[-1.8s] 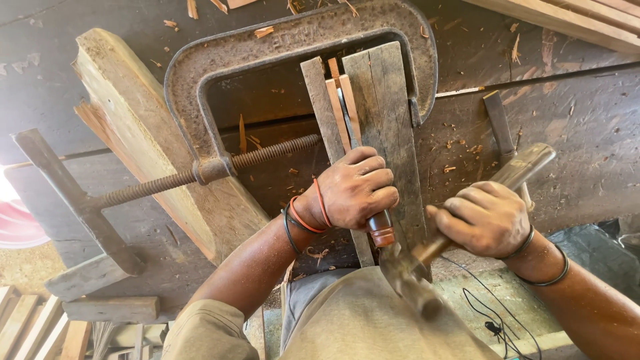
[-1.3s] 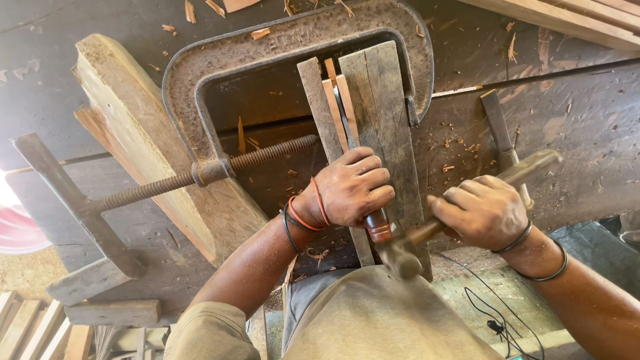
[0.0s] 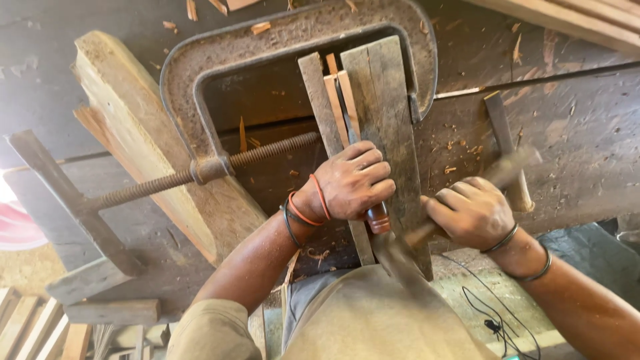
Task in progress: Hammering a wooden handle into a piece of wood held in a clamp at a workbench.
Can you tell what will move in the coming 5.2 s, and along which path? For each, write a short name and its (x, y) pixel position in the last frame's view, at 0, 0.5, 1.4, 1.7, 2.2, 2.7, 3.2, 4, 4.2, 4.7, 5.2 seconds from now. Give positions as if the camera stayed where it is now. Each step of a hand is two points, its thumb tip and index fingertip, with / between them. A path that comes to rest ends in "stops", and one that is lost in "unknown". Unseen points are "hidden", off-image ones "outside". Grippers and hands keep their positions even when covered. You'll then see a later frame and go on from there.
claw hammer: (432, 227) (433, 240) (423, 245) (423, 228) (425, 243) (428, 233) (427, 227) (429, 232) (426, 224) (473, 272) (503, 292)
narrow chisel with red-brown handle: (364, 170) (363, 181) (360, 171) (359, 174) (356, 171) (359, 177) (361, 172) (362, 170) (356, 160) (385, 208) (401, 236)
left hand: (377, 206)/(381, 188) (370, 223)/(377, 203) (368, 216)/(373, 196) (366, 219)/(372, 198) (365, 216)/(370, 197) (369, 220)/(373, 202) (368, 217)/(374, 198) (370, 215)/(375, 196) (366, 213)/(373, 195) (399, 247)/(406, 232) (412, 241)/(417, 213)
right hand: (424, 214)/(428, 209) (416, 219)/(435, 221) (405, 215)/(426, 220) (404, 213)/(427, 217) (403, 217)/(428, 221) (407, 213)/(431, 218) (407, 209)/(429, 213) (407, 214)/(430, 219) (407, 214)/(431, 219) (441, 255)/(465, 254) (468, 281)/(483, 284)

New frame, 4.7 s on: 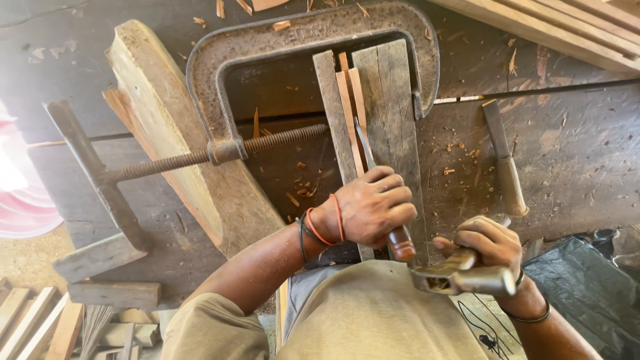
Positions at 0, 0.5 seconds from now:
claw hammer: (464, 258) (494, 284)
narrow chisel with red-brown handle: (382, 192) (396, 209)
left hand: (394, 231)/(401, 214) (406, 216)/(411, 186)
right hand: (434, 243)/(457, 241) (460, 272)/(475, 276)

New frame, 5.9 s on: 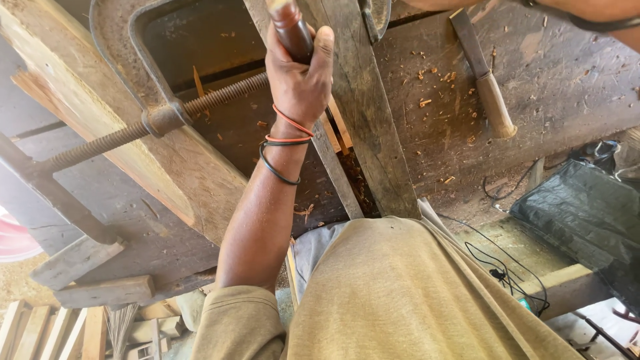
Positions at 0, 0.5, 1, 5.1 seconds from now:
narrow chisel with red-brown handle: (297, 42) (296, 50) (301, 61) (302, 57)
left hand: (327, 34)/(308, 29) (325, 36)/(304, 27) (330, 42)/(313, 42) (330, 42)/(312, 42)

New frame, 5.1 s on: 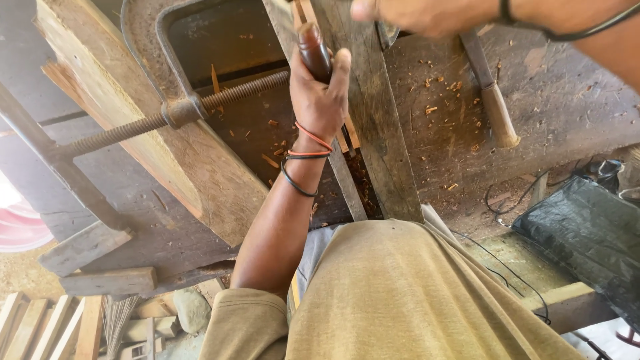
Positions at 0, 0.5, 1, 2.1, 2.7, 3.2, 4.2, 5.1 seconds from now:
narrow chisel with red-brown handle: (317, 62) (312, 45) (313, 40) (468, 115) (478, 160) stops
C-clamp with boards and grooved wood piece clamped together: (350, 65) (350, 65) (350, 65) (350, 65) (318, 53) (341, 85) (431, 136) (447, 163)
left hand: (345, 49)/(327, 48) (339, 36)/(317, 29) (339, 33)/(319, 29) (464, 153)/(472, 151) (358, 198)/(318, 173) (350, 250)/(355, 216) (372, 347)/(436, 300) (369, 342)/(449, 316)

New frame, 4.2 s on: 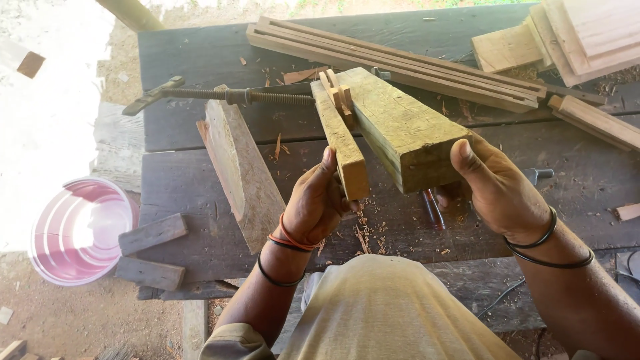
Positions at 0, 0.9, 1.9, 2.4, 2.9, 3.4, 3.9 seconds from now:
narrow chisel with red-brown handle: (428, 197) (428, 197) (428, 197) (428, 197) (428, 197) (425, 226) (373, 245)
C-clamp with boards and grooved wood piece clamped together: (350, 108) (351, 108) (363, 109) (359, 140) (350, 162) (358, 161) (358, 161)
left hand: (325, 152)/(354, 154) (324, 149)/(356, 152) (326, 149)/(357, 150) (350, 219)/(360, 221) (357, 279)/(337, 262) (378, 278)/(366, 255) (394, 301)/(396, 281)
right hand: (464, 144)/(428, 150) (465, 141)/(423, 143) (477, 145)/(433, 138) (435, 244)/(423, 210) (421, 244)/(435, 228) (420, 258)/(425, 258) (371, 305)/(373, 301)

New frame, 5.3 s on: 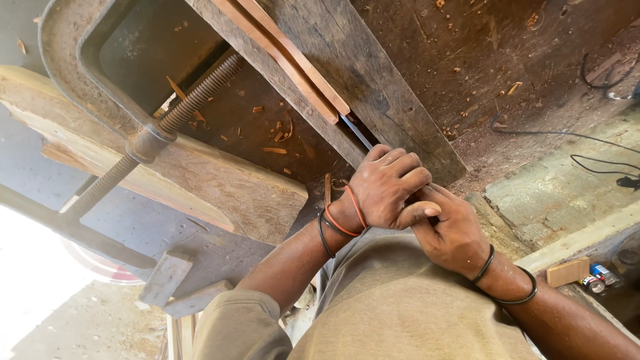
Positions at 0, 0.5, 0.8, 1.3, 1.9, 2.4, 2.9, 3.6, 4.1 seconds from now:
narrow chisel with red-brown handle: (385, 163) (388, 163) (393, 165) (403, 180) (405, 177) (409, 174) (408, 177) (412, 177) (417, 173)
left hand: (440, 212)/(421, 182) (438, 206)/(424, 177) (434, 204)/(426, 176) (430, 197)/(414, 184) (429, 190)/(409, 180) (428, 188)/(410, 182) (429, 180)/(411, 177) (429, 179)/(411, 174) (426, 173)/(408, 170)
right hand: (414, 210)/(407, 208) (414, 205)/(412, 202) (411, 207)/(409, 201) (504, 274)/(487, 201) (473, 257)/(466, 183) (504, 268)/(493, 200) (491, 253)/(477, 171) (513, 292)/(511, 206) (511, 272)/(507, 196)

